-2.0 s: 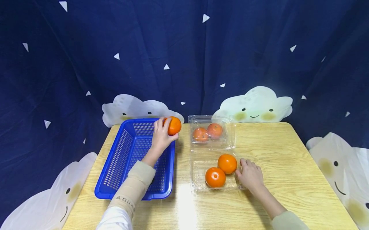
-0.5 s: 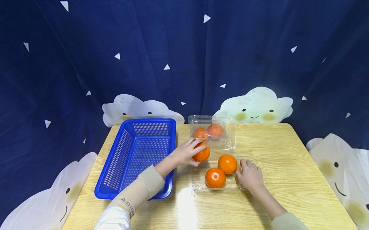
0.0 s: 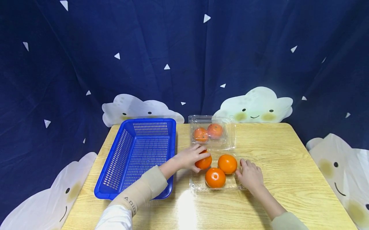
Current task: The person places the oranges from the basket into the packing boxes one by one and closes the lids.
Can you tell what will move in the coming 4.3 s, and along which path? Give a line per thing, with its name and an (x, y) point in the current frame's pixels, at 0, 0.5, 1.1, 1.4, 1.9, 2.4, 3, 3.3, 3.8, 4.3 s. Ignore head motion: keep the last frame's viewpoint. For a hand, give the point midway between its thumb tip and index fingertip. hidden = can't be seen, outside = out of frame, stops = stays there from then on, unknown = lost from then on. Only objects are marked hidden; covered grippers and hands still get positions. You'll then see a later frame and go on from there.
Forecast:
left hand: (206, 163) (206, 164) (206, 166) (206, 166) (206, 167) (206, 168) (207, 167) (208, 165) (200, 142) (189, 130)

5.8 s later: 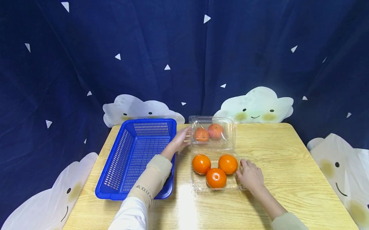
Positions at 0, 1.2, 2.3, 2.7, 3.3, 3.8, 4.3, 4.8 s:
left hand: (193, 128) (196, 125) (198, 140) (202, 148) (202, 159) (201, 163) (200, 167) (201, 170)
right hand: (240, 168) (240, 168) (240, 168) (240, 167) (240, 164) (242, 162) (247, 162) (244, 166)

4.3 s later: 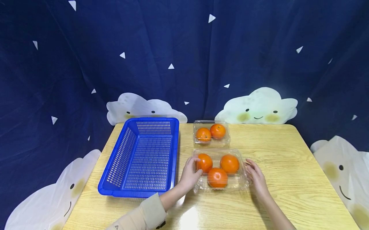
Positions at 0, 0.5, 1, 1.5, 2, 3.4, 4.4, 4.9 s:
left hand: (202, 166) (203, 169) (199, 171) (196, 174) (195, 181) (197, 185) (196, 176) (207, 177)
right hand: (249, 163) (246, 166) (248, 171) (248, 178) (245, 184) (246, 189) (247, 177) (236, 177)

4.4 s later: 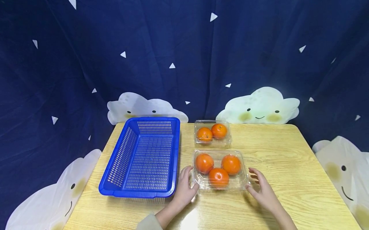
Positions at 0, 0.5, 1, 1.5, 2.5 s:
orange: (205, 163) (205, 163) (205, 163) (204, 158) (204, 155)
large clear plastic clamshell box: (220, 171) (220, 171) (220, 170) (219, 166) (219, 162)
left hand: (197, 176) (208, 178) (209, 178) (209, 172) (209, 167)
right hand: (248, 177) (238, 178) (237, 178) (237, 172) (235, 168)

